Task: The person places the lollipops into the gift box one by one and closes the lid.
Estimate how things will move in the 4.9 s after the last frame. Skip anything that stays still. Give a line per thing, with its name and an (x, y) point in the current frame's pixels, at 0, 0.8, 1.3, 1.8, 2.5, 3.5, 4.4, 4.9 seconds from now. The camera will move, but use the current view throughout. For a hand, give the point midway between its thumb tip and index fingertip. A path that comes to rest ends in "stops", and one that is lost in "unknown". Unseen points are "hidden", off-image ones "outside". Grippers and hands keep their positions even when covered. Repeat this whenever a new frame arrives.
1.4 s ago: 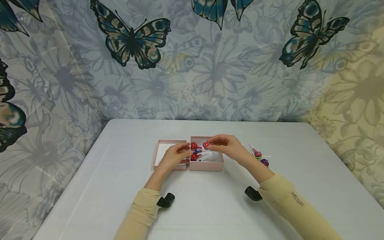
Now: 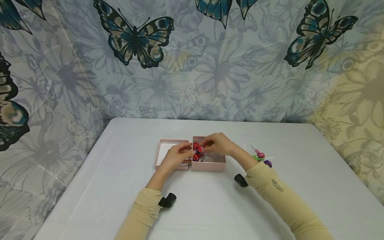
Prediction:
purple lollipop: (268, 163) (268, 163) (268, 163) (268, 163) hidden (267, 165) (261, 156) (241, 147)
right hand: (206, 150) (206, 146) (213, 144) (229, 143) (257, 150) (275, 164) (269, 156) (249, 147)

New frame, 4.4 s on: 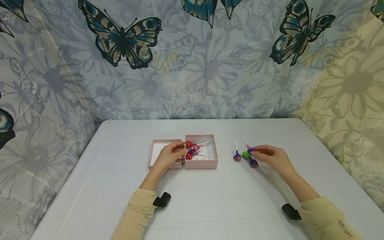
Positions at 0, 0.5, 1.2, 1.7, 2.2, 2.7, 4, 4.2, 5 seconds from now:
purple lollipop: (251, 151) (232, 143) (202, 138) (195, 150) (196, 156) stops
right hand: (259, 151) (240, 143) (209, 138) (201, 151) (202, 157) (203, 157) (217, 142) (222, 144) (258, 153)

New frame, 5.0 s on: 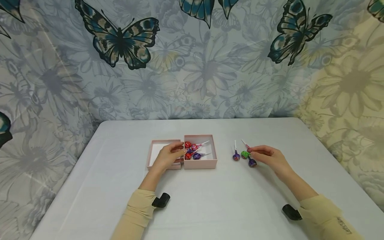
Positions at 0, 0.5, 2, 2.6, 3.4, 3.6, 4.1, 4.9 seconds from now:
purple and red lollipop: (252, 163) (253, 163) (238, 162) (231, 153) (217, 135) (207, 134) (195, 148) (194, 149)
right hand: (257, 152) (260, 161) (244, 165) (237, 155) (224, 137) (213, 136) (200, 149) (200, 151)

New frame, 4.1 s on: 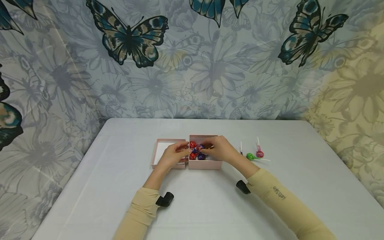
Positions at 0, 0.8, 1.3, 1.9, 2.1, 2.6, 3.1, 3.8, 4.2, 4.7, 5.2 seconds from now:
green lollipop: (250, 157) (250, 157) (250, 157) (250, 157) (250, 157) (250, 157) (250, 157) (251, 157) (247, 152) (234, 141) (207, 134)
right hand: (205, 149) (205, 151) (206, 148) (217, 142) (225, 143) (254, 147) (258, 155) (257, 157) (253, 152) (242, 141) (214, 134)

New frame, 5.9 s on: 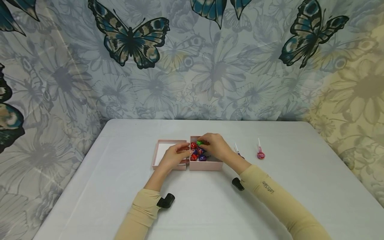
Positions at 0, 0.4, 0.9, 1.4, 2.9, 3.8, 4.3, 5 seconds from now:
pink lollipop: (260, 155) (260, 155) (260, 155) (260, 155) (261, 156) (260, 155) (258, 153) (251, 151)
right hand: (203, 144) (203, 144) (206, 143) (214, 141) (268, 149) (268, 157) (266, 155) (258, 154)

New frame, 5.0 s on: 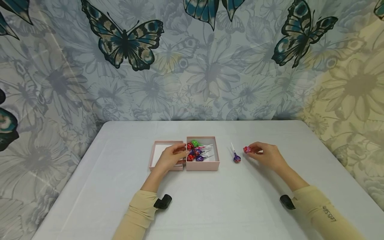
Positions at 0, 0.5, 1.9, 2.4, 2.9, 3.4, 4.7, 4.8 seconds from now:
pink lollipop: (247, 150) (233, 139) (198, 144) stops
right hand: (254, 152) (239, 141) (203, 146) (203, 145) (209, 142) (222, 138) (240, 151) (241, 154)

